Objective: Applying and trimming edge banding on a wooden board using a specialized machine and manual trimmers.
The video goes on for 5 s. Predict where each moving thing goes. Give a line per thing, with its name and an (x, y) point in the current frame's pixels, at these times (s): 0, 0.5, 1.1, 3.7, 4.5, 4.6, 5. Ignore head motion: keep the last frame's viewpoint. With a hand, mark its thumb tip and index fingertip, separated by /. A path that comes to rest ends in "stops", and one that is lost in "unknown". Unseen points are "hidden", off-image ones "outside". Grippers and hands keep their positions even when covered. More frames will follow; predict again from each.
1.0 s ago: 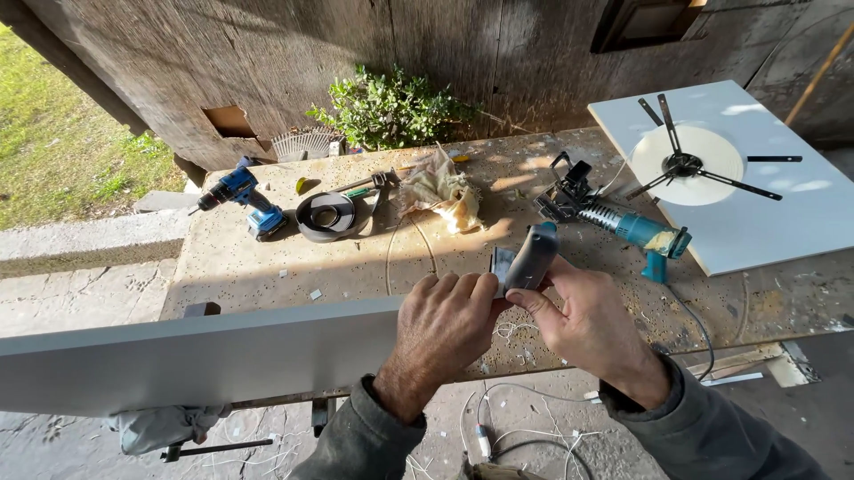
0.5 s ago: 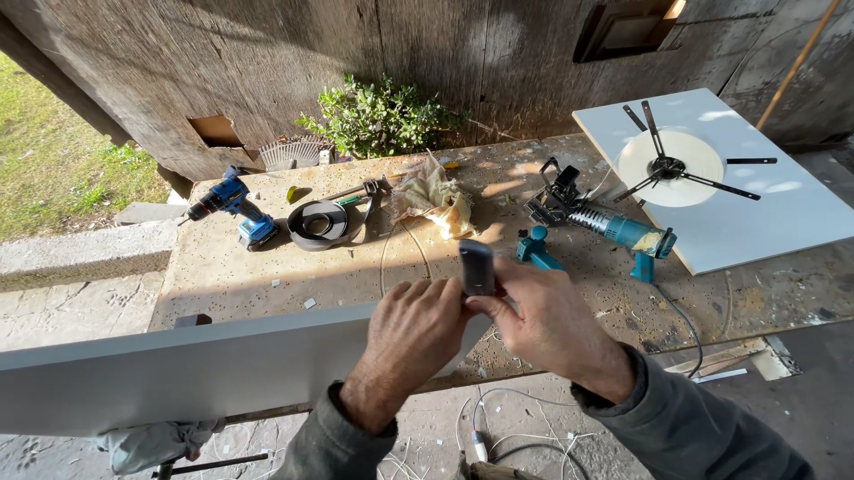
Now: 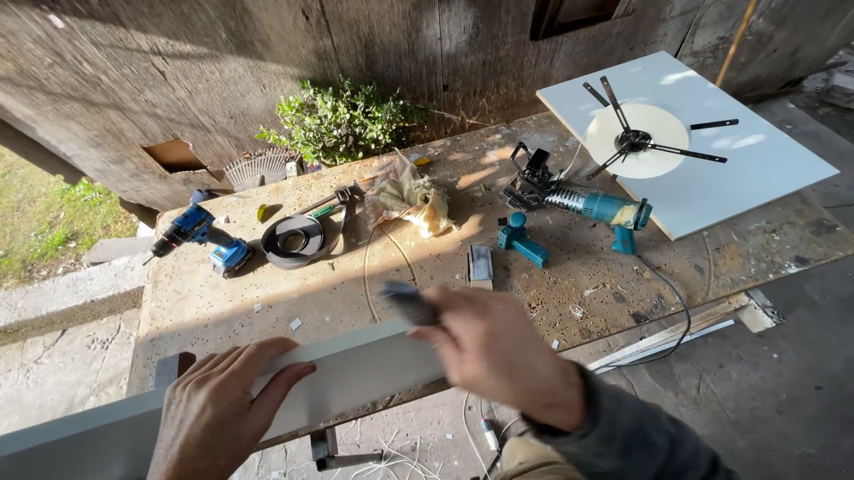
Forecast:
grey utility knife: (414, 304) (527, 279) (522, 285) stops
teal edge banding machine with tape reel: (591, 204) (591, 204) (591, 204) (500, 233) (476, 246) (478, 248) (481, 252)
left hand: (312, 367)/(291, 339) (470, 308)/(454, 299) (517, 274)/(501, 255) (344, 223)/(332, 208) (341, 245)/(314, 247) (343, 246)/(314, 246) (349, 260)/(314, 258)
right hand: (419, 334)/(424, 320) (536, 300)/(546, 298) (571, 258)/(578, 268) (567, 272)/(561, 233) (588, 236)/(558, 229) (590, 235)/(560, 229) (617, 216)/(577, 230)

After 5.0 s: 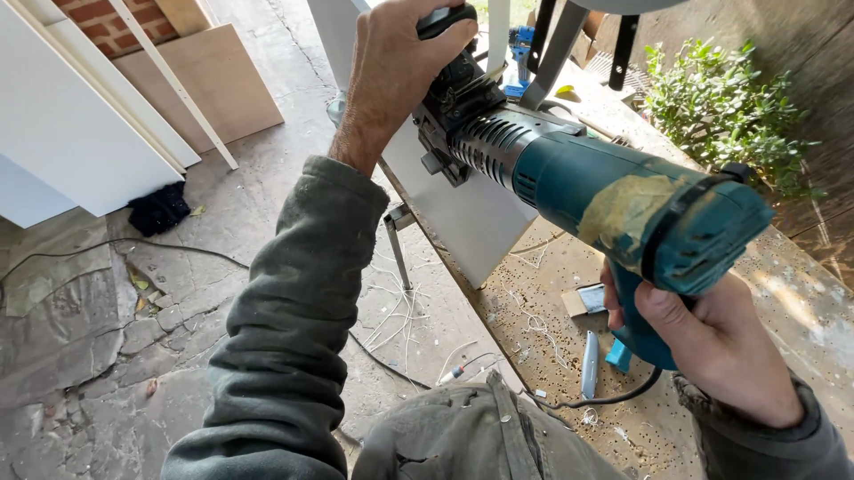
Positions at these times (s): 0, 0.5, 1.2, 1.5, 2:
teal edge banding machine with tape reel: (536, 165) (543, 172) (590, 212) (599, 221) (603, 230)
left hand: (466, 30)/(457, 5) (489, 32)/(471, 27) (510, 70)/(507, 59) (534, 77)/(523, 66) (547, 81)/(528, 77)
right hand: (648, 286)/(616, 267) (682, 291)/(627, 262) (743, 342)/(694, 293) (762, 358)/(712, 305) (772, 375)/(718, 319)

